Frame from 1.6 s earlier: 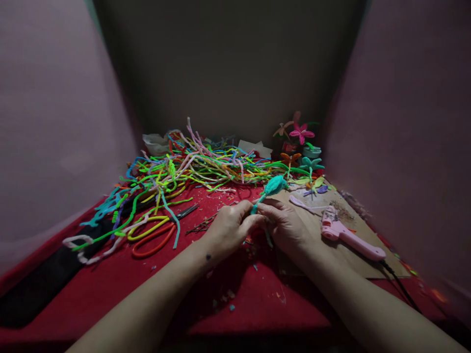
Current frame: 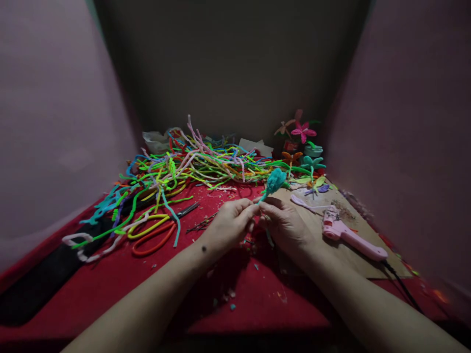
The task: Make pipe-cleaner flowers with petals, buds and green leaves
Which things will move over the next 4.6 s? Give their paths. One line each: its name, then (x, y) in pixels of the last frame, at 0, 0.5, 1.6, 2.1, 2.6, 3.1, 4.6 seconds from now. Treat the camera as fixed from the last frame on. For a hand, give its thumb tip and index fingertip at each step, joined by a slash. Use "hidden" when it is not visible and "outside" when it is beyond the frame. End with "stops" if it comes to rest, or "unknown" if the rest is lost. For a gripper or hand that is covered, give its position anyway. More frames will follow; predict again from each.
left hand: (259, 209)/(257, 221) (260, 208)/(259, 219) (258, 209)/(261, 219) (257, 209)/(259, 214) (254, 210)/(256, 210) (257, 205)/(257, 214) (250, 210)/(254, 214)

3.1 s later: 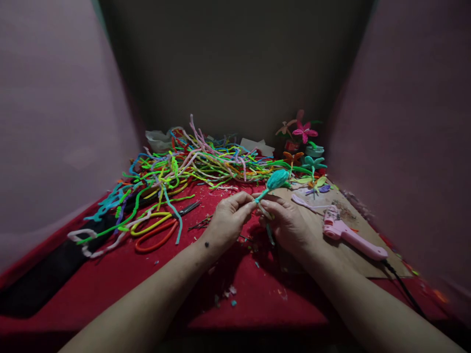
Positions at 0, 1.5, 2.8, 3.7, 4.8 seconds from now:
left hand: (259, 203)/(258, 212) (251, 208)/(255, 212) (260, 206)/(261, 215) (254, 212)/(253, 215) (260, 206)/(258, 216)

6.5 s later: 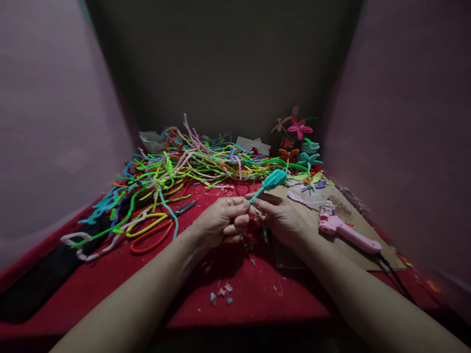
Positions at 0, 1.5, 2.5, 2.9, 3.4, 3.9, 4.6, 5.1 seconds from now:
teal pipe-cleaner flower bud on stem: (272, 181) (265, 176) (274, 182) (272, 178) (272, 177) (277, 180) (272, 175) (273, 175)

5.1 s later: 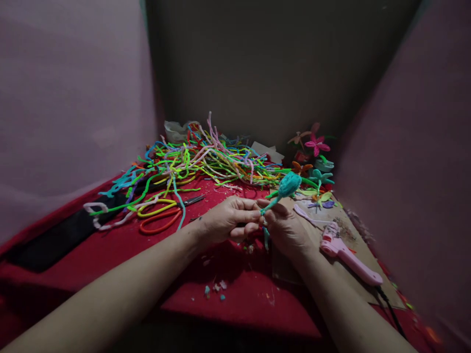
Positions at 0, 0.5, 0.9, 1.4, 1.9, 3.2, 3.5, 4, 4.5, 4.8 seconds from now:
teal pipe-cleaner flower bud on stem: (287, 186) (286, 187) (286, 187) (284, 189) (281, 189) (287, 183) (285, 180) (288, 186) (295, 189) (299, 189)
left hand: (264, 214)/(263, 221) (262, 212)/(264, 223) (258, 200)/(255, 213) (260, 214)/(259, 206) (259, 208)/(256, 217) (263, 209)/(263, 214) (261, 210)/(258, 220) (262, 214)/(258, 217) (264, 211)/(262, 221) (265, 209)/(262, 223)

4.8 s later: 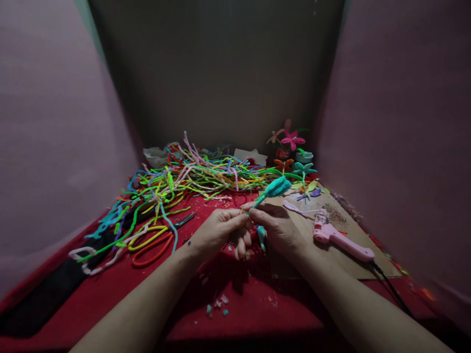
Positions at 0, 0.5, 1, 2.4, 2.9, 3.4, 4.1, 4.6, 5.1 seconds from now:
teal pipe-cleaner flower bud on stem: (276, 188) (271, 192) (278, 187) (272, 188) (277, 204) (274, 201) (270, 188) (266, 189) (270, 188)
green pipe-cleaner leaf: hidden hidden hidden (257, 191) (258, 188) (253, 190) (252, 194) (263, 205) (272, 205)
right hand: (251, 213)/(246, 212) (250, 226)/(240, 224) (261, 219)/(249, 216) (254, 210)/(251, 214) (250, 211)/(245, 212) (249, 213)/(242, 216) (247, 214)/(242, 218) (249, 224)/(242, 213) (249, 217)/(243, 216)

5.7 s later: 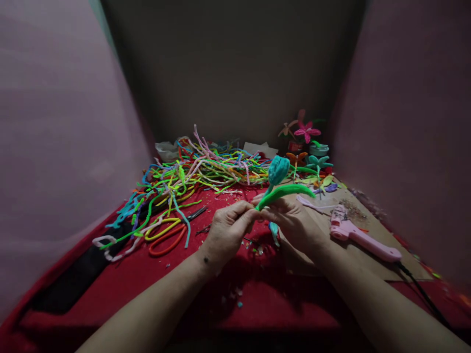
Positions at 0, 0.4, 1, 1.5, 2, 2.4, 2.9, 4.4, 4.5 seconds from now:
teal pipe-cleaner flower bud on stem: (277, 173) (279, 172) (287, 174) (288, 177) (289, 182) (283, 173) (279, 169) (285, 171) (285, 172)
green pipe-cleaner leaf: (287, 190) (286, 184) (274, 184) (272, 178) (271, 183) (269, 189) (279, 188) (276, 182) (274, 181)

